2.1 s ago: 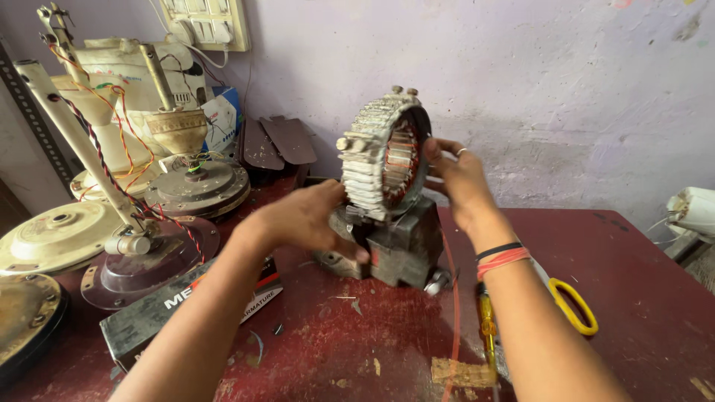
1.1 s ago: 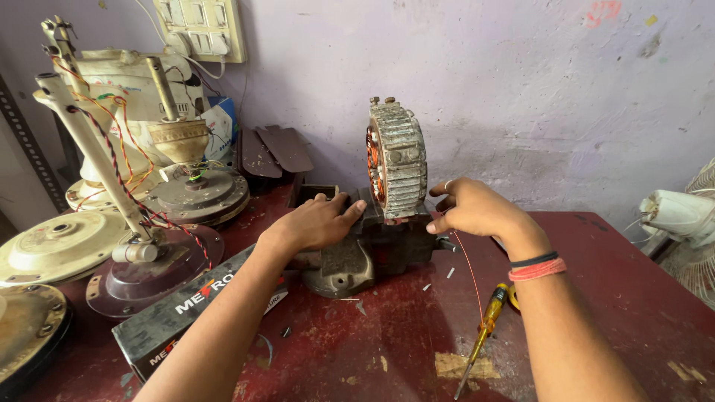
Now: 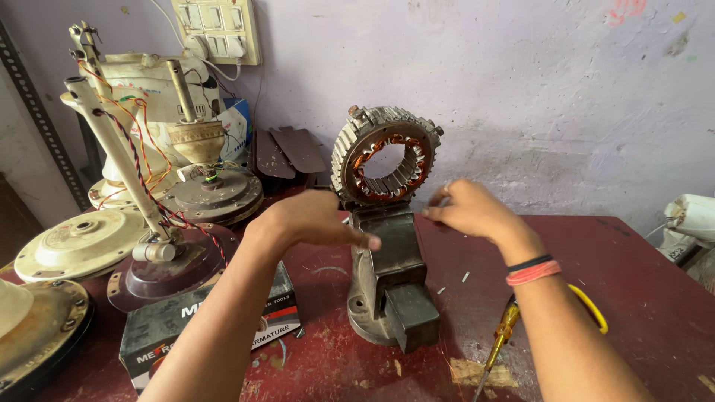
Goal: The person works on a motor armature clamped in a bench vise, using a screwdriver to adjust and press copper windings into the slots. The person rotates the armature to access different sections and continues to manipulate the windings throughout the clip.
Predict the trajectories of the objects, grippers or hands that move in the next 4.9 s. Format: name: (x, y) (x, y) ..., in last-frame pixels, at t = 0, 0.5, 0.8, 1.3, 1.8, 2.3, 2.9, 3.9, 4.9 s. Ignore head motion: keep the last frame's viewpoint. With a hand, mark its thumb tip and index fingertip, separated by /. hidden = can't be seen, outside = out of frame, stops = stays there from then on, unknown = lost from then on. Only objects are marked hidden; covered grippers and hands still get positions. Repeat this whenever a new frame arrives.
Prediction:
motor stator with copper windings: (385, 156) (387, 152) (392, 151) (391, 151) (397, 153) stops
metal bench vise: (388, 271) (385, 269) (373, 269) stops
yellow-handled screwdriver: (502, 335) (502, 335) (502, 335) (488, 339) (516, 232) (488, 274) (414, 261) (405, 208) (403, 179)
left hand: (376, 247)/(337, 234) (378, 223)/(333, 174) (385, 212)/(348, 165) (363, 193)/(361, 170) (383, 201)/(369, 162) (384, 198)/(375, 162) (383, 201)/(380, 169) (372, 199)/(378, 170) (374, 197)/(375, 164)
right hand: (429, 216)/(434, 213) (457, 232)/(476, 232) (458, 240)/(483, 243) (485, 315)/(502, 298) (511, 228)/(521, 223) (468, 256)/(504, 248) (406, 263)/(406, 249) (399, 206)/(396, 194) (410, 182)/(428, 174)

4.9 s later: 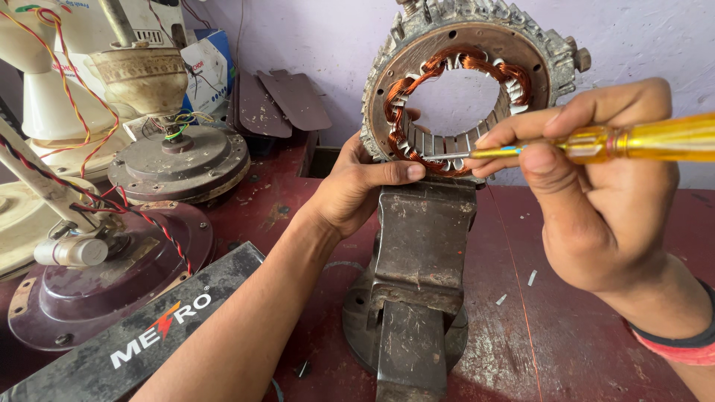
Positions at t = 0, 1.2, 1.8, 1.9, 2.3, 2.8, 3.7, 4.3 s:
yellow-handled screwdriver: (598, 145) (609, 160) (595, 235) (572, 264) (547, 287) (473, 291) (632, 157) (631, 112)
right hand: (533, 151)/(562, 133) (542, 163)/(569, 136) (505, 201)/(528, 193) (491, 217)/(518, 209) (475, 219)/(500, 222) (440, 224)/(453, 214) (514, 156)/(527, 141) (529, 124)/(558, 116)

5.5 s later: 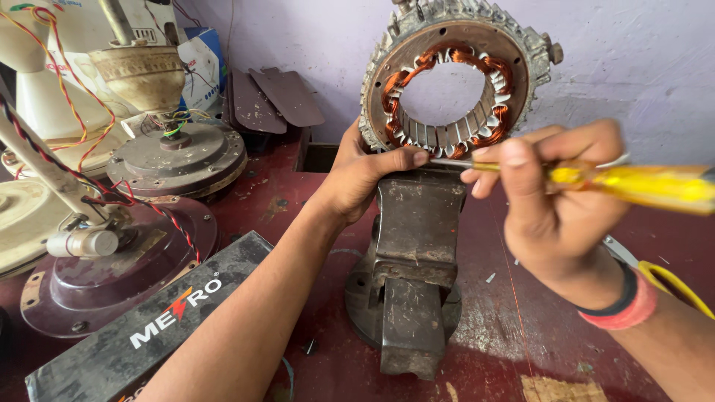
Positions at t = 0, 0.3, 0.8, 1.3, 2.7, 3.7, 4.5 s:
yellow-handled screwdriver: (592, 181) (571, 152) (574, 135) (565, 213) (591, 198) (576, 232) (462, 242)
right hand: (513, 143)/(539, 145) (490, 137)/(507, 132) (489, 119)/(503, 123) (477, 160)/(489, 179) (474, 172)/(482, 163) (465, 180)/(476, 171) (433, 184)/(433, 172)

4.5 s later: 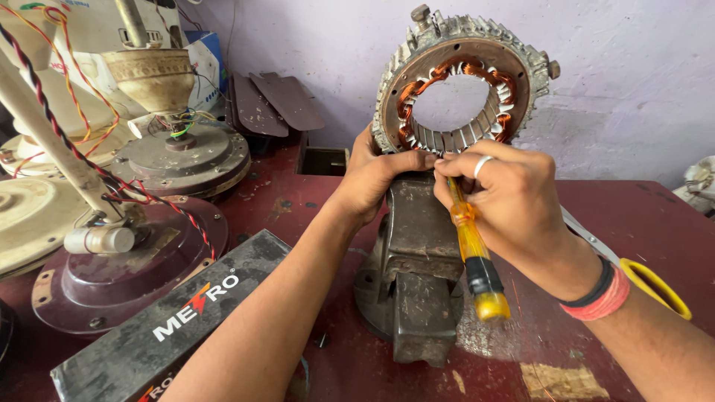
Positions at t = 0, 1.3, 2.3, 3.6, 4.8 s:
yellow-handled screwdriver: (469, 234) (463, 243) (525, 261) (710, 137) (448, 114)
left hand: (427, 158)/(421, 125) (423, 159)/(418, 125) (424, 164)/(418, 135) (406, 136)/(400, 83) (411, 136)/(401, 71)
right hand: (443, 183)/(443, 172) (428, 189)/(427, 179) (446, 168)/(458, 172) (581, 83)/(564, 99) (422, 181)/(424, 194)

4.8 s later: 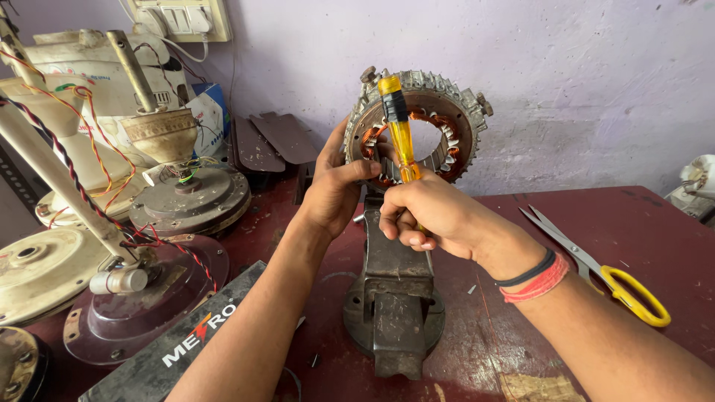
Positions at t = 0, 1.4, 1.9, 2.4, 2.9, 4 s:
yellow-handled screwdriver: (403, 147) (492, 231) (501, 217) (511, 197) (512, 192) (445, 267)
left hand: (374, 169)/(363, 111) (375, 168)/(364, 128) (372, 161)/(364, 131) (373, 157)/(365, 132) (370, 154)/(365, 133) (368, 166)/(364, 135)
right hand: (387, 207)/(391, 219) (406, 186)/(402, 176) (410, 180)/(406, 174) (416, 175)/(410, 171) (417, 170)/(411, 168) (394, 202)/(396, 191)

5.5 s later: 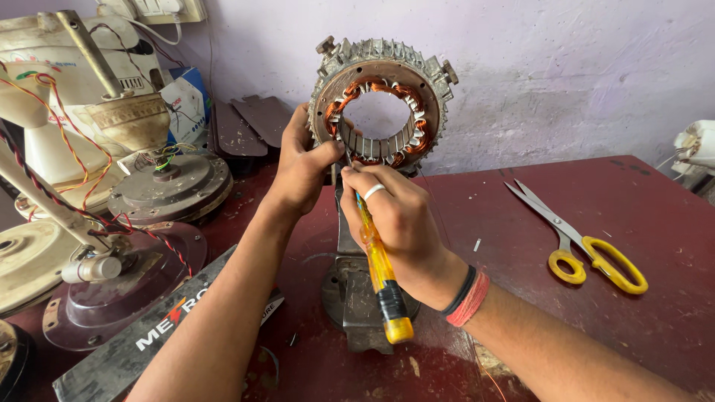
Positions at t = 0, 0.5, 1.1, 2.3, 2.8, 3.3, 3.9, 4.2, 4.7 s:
yellow-handled screwdriver: (377, 255) (365, 229) (454, 208) (398, 230) (376, 212) (358, 213) (357, 203) (359, 196) (358, 213)
right hand: (350, 196)/(346, 176) (338, 172)/(342, 165) (367, 155)/(365, 151) (341, 152)/(343, 144) (325, 141)/(330, 140) (321, 149)/(327, 132) (314, 137)/(330, 136) (313, 140)/(333, 135) (315, 142)/(331, 141)

